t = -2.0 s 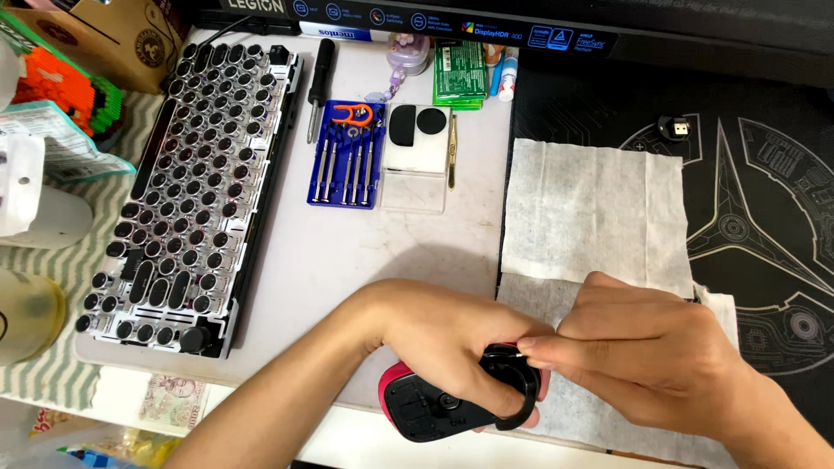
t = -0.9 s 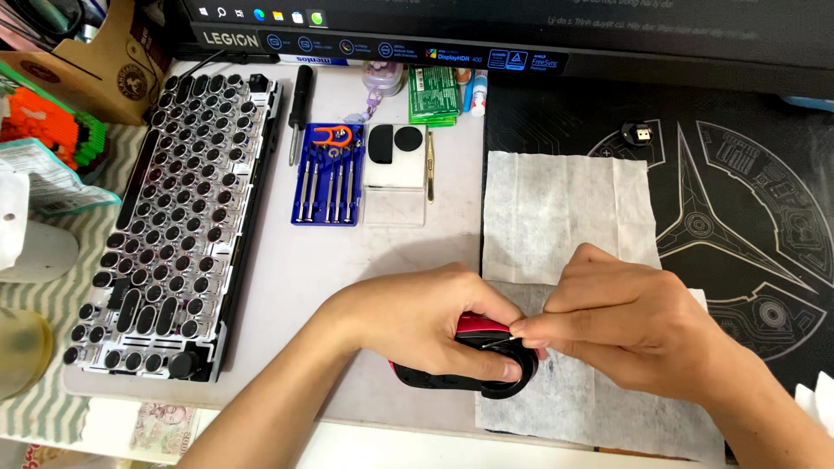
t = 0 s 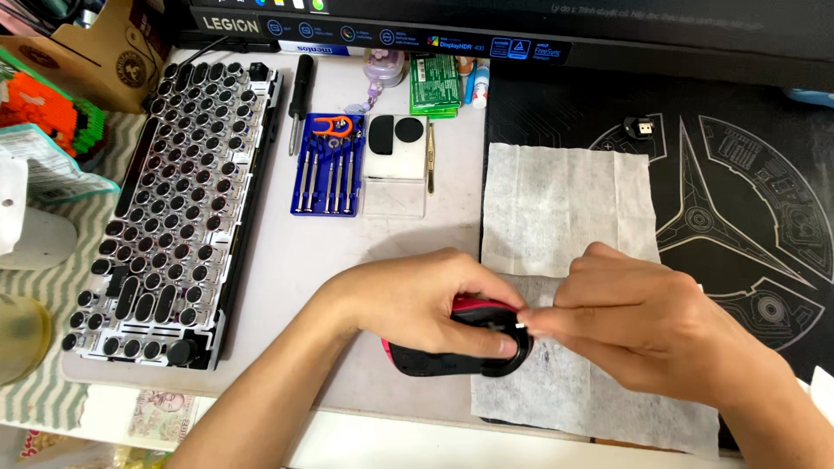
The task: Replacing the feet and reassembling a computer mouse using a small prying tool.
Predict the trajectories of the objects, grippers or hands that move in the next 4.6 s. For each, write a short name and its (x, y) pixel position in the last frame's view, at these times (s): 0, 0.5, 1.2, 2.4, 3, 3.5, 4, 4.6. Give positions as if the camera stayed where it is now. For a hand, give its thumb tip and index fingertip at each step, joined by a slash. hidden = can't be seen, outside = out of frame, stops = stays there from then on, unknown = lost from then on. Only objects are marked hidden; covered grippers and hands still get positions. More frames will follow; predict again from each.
pink and black wireless mouse: (456, 340) (463, 326) (477, 301) (445, 305) (436, 288) stops
small metal precision screwdriver: (516, 326) (520, 335) (598, 223) (564, 213) hidden hidden hidden hidden
black C-shaped mouse foot: (523, 349) (527, 306) (535, 284) (549, 276) (464, 186) (397, 161) (405, 167) (389, 178)
left hand: (514, 357)/(517, 353) (515, 333)/(539, 310) (521, 293)/(529, 266) (485, 270)/(491, 251) (444, 185)/(446, 190) (353, 151)/(359, 143) (362, 162)/(368, 139) (362, 156)/(368, 132)
right hand: (549, 333)/(524, 332) (550, 329)/(529, 323) (587, 227)/(575, 205) (564, 270)/(543, 233) (491, 167)/(486, 169) (419, 150)/(417, 127) (420, 135)/(408, 124) (408, 159)/(405, 142)

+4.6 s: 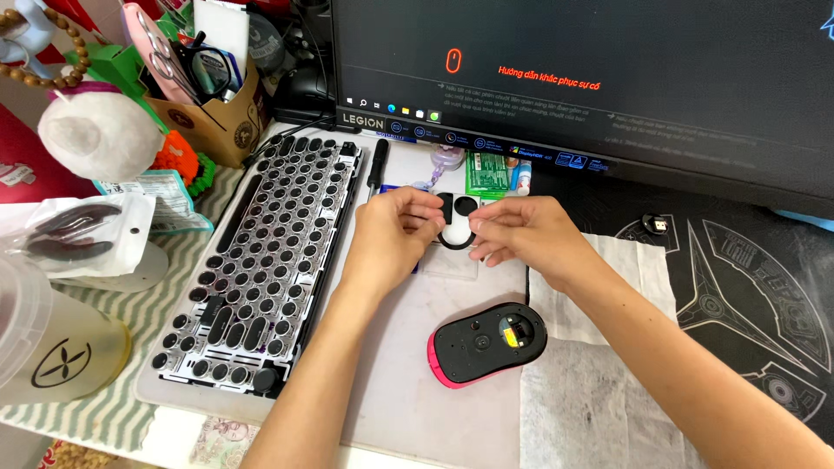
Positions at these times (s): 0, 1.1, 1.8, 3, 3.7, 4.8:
left hand: (435, 225)/(442, 207) (437, 240)/(446, 223) (447, 252)/(447, 225) (446, 253)/(447, 223) (453, 251)/(453, 234) (442, 250)/(445, 248)
right hand: (475, 231)/(470, 217) (471, 222)/(466, 210) (468, 224)/(464, 211) (464, 236)/(474, 223) (474, 222)/(484, 230) (466, 213)/(474, 214)

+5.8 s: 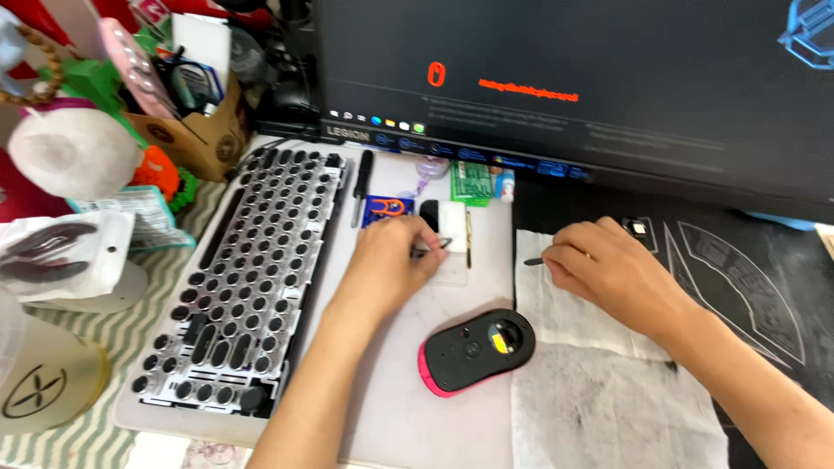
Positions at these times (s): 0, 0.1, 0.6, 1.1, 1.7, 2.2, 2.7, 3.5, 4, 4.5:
black C-shaped mouse foot: (440, 244) (438, 243) (429, 233) (472, 250) (517, 233) (524, 235) (467, 213) stops
round black cover disc: (534, 262) (539, 266) (490, 282) stops
left hand: (434, 256)/(436, 256) (439, 255)/(437, 251) (437, 254)/(435, 245) (468, 272)/(467, 257) (438, 247)/(444, 186) (446, 247)/(459, 168) (440, 243)/(450, 191) (446, 247)/(449, 194) (446, 244)/(451, 193) (441, 238)/(446, 198)
right hand: (546, 265)/(552, 259) (551, 272)/(558, 266) (498, 288)/(512, 292) (478, 247)/(468, 239) (520, 243)/(519, 236) (530, 248)/(526, 241) (473, 217)/(468, 218) stops

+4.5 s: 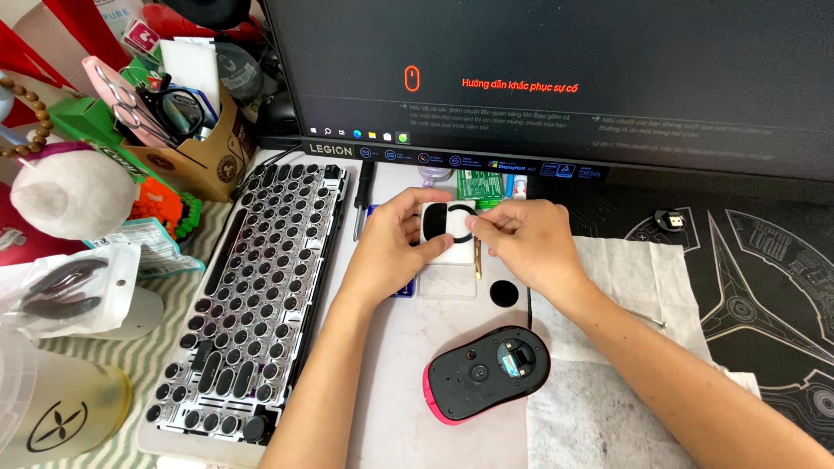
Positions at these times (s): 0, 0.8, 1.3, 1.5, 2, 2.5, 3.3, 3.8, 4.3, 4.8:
round black cover disc: (503, 293) (503, 293) (503, 293) (503, 293) (503, 293) (504, 295) (456, 226) stops
right hand: (478, 223)/(476, 224) (483, 222)/(475, 198) (475, 227)/(472, 199) (472, 225)/(470, 201) (462, 210)/(464, 194) (511, 309)/(510, 283) (465, 224)/(464, 215) (460, 224)/(466, 216) (463, 223)/(477, 200) (462, 227)/(465, 201)

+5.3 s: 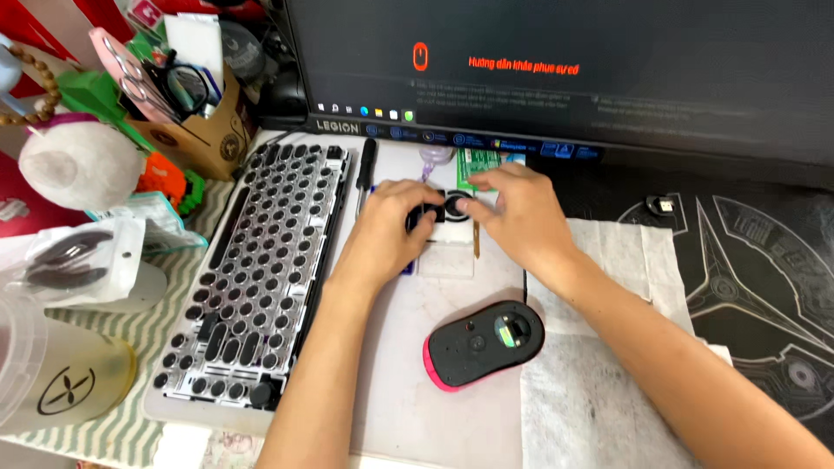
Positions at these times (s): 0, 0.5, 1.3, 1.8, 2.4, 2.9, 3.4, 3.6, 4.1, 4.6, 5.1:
pink and black wireless mouse: (483, 345) (481, 347) (532, 257) (532, 273) (528, 286) (541, 290) (541, 291) (544, 290) (549, 288) (547, 291) (550, 295)
small metal precision screwdriver: (630, 295) (630, 295) (619, 284) (615, 280) (649, 258) (586, 302) (593, 305) (593, 307) (597, 306) stops
left hand: (431, 218)/(445, 203) (488, 333)/(480, 296) (541, 276)/(542, 244) (536, 278)/(520, 267) (551, 313)/(545, 250) (557, 306)/(549, 252) (567, 309)/(555, 257) (571, 310)/(559, 260) (581, 313)/(532, 236) (578, 315)/(544, 243) (584, 315)/(553, 246)
right hand: (465, 205)/(468, 179) (600, 264)/(607, 286) (625, 288)/(623, 291) (615, 287)/(617, 287) (654, 276)/(640, 267) (591, 321)/(589, 316) (596, 324)/(595, 330) (595, 327)/(593, 333) (594, 329)/(591, 344) (595, 327)/(590, 335) (597, 328)/(592, 336)

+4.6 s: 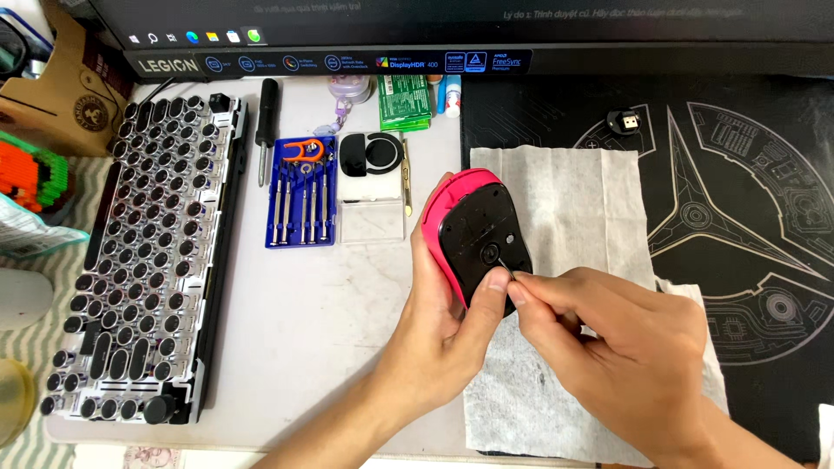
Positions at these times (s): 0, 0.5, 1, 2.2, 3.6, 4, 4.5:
pink and black wireless mouse: (478, 244) (481, 248) (478, 251) (482, 263) (491, 252) (501, 256) (512, 271)
small metal precision screwdriver: (509, 271) (511, 272) (512, 270) (508, 284) (576, 225) stops
left hand: (500, 276)/(459, 186) (504, 277)/(469, 190) (502, 275)/(490, 215) (498, 287)/(471, 191) (510, 283)/(460, 201) (511, 292)/(468, 213) (528, 301)/(496, 216)
right hand: (526, 286)/(519, 297) (528, 287)/(521, 298) (523, 287)/(527, 289) (540, 293)/(537, 285) (549, 252)/(546, 232) (526, 281)/(522, 271) (530, 288)/(526, 283)

